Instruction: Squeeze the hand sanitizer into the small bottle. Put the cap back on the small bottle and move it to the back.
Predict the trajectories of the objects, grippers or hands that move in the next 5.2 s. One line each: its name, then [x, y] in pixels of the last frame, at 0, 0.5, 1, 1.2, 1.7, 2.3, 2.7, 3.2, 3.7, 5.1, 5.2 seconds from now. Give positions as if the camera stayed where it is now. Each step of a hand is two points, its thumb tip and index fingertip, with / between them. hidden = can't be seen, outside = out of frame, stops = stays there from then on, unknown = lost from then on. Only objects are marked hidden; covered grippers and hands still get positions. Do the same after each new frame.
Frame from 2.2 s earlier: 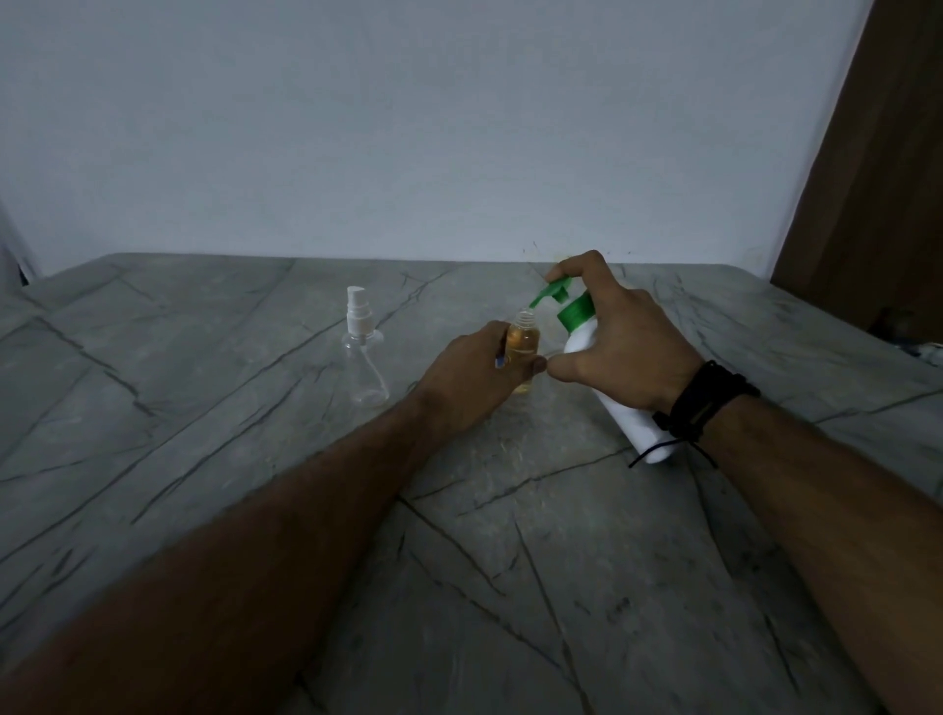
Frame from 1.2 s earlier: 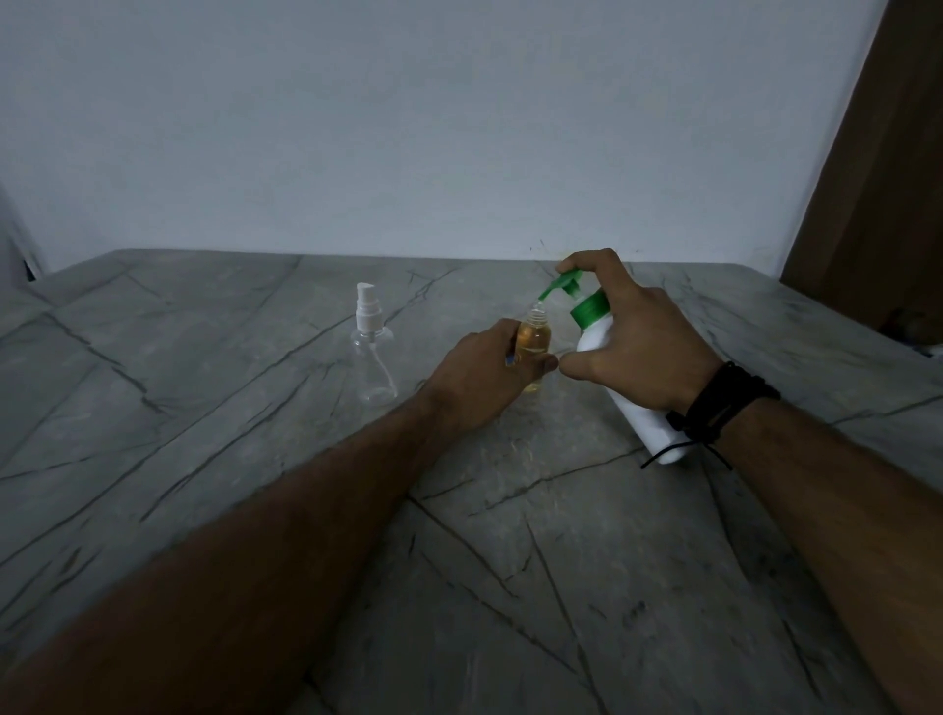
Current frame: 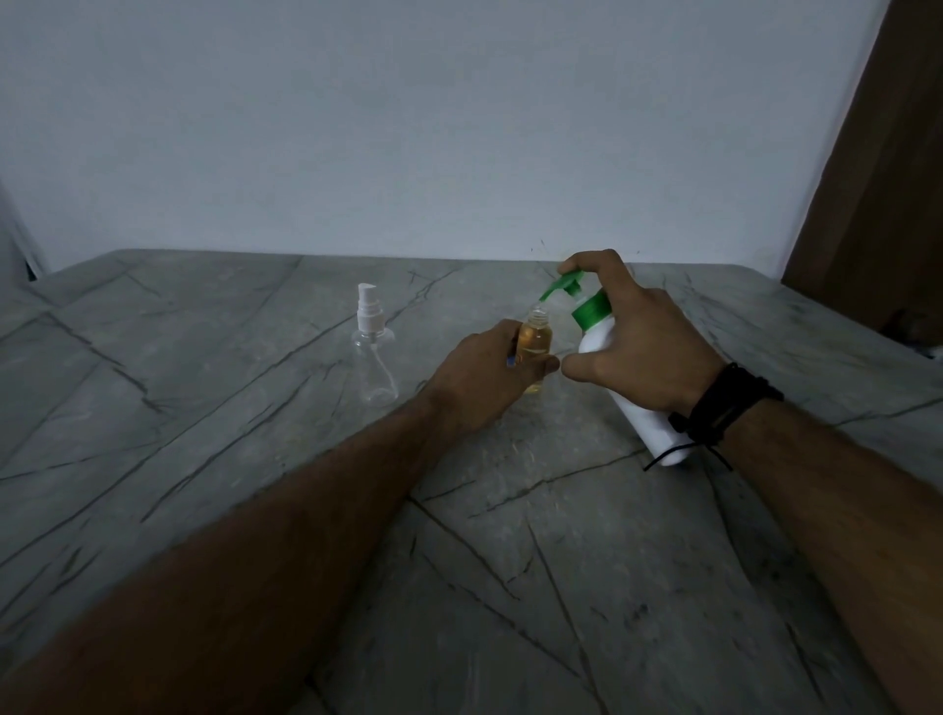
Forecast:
white sanitizer bottle with green pump: [625, 373] [627, 372] [628, 372] [629, 372] [628, 358] [631, 308] [628, 296] [637, 293] stops
blue spray cap with tube: hidden hidden hidden hidden hidden hidden hidden hidden hidden [509, 277] [512, 245]
left hand: [554, 355]/[534, 332] [554, 355]/[534, 333] [554, 356]/[534, 335] [556, 358]/[535, 336] [556, 353]/[535, 329] [541, 366]/[528, 318] [527, 370]/[522, 316] [522, 367]/[523, 339] [517, 364]/[521, 347] [516, 289]/[506, 261] [519, 258]/[505, 230]
right hand: [558, 366]/[559, 276] [558, 362]/[559, 267] [560, 363]/[561, 267] [563, 361]/[564, 263] [570, 345]/[580, 239] [582, 279]/[631, 241] [574, 270]/[643, 232] [602, 244]/[654, 183] [509, 356]/[547, 301] [519, 347]/[542, 318] [520, 347]/[543, 320]

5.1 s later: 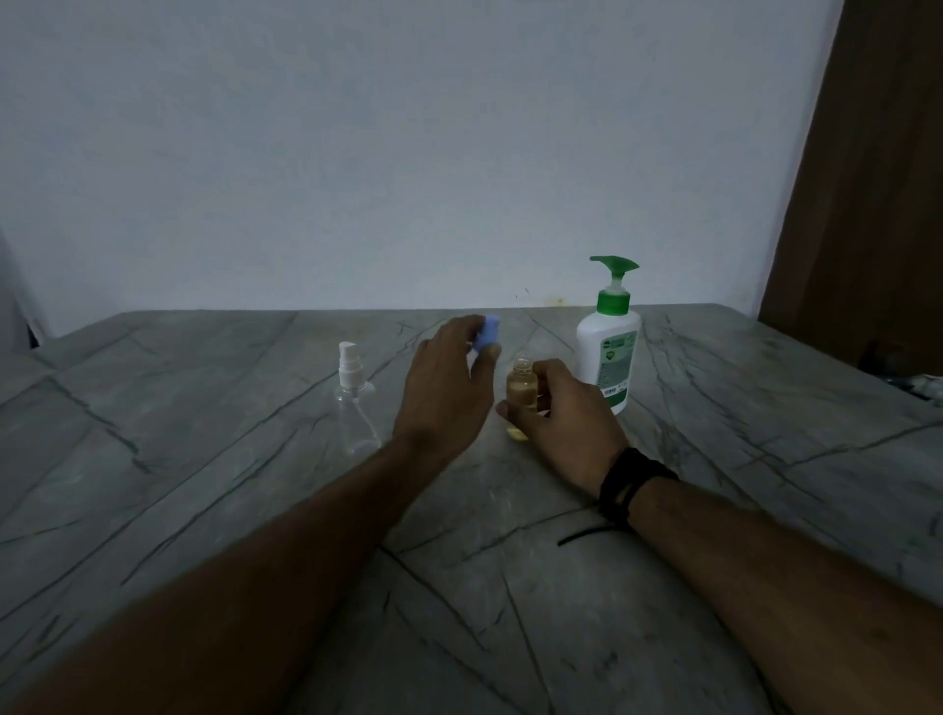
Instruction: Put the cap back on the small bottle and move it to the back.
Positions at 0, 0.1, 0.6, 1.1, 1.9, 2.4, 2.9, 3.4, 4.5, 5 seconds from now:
blue spray cap with tube: [486, 333] [486, 304] [475, 279] [498, 301] [517, 352] stops
left hand: [492, 344]/[483, 318] [492, 317]/[479, 291] [485, 287]/[472, 272] [503, 315]/[493, 292] [521, 360]/[515, 342] [524, 362]/[511, 337] [526, 363]/[514, 341] [521, 356]/[508, 349] [530, 362]/[510, 345] [533, 354]/[511, 353]
right hand: [499, 399]/[520, 369] [500, 399]/[522, 371] [499, 399]/[522, 371] [496, 402]/[517, 372] [501, 405]/[516, 377] [498, 404]/[512, 385] [497, 405]/[514, 395] [497, 403]/[508, 383] [494, 405]/[511, 391] [496, 404]/[509, 383]

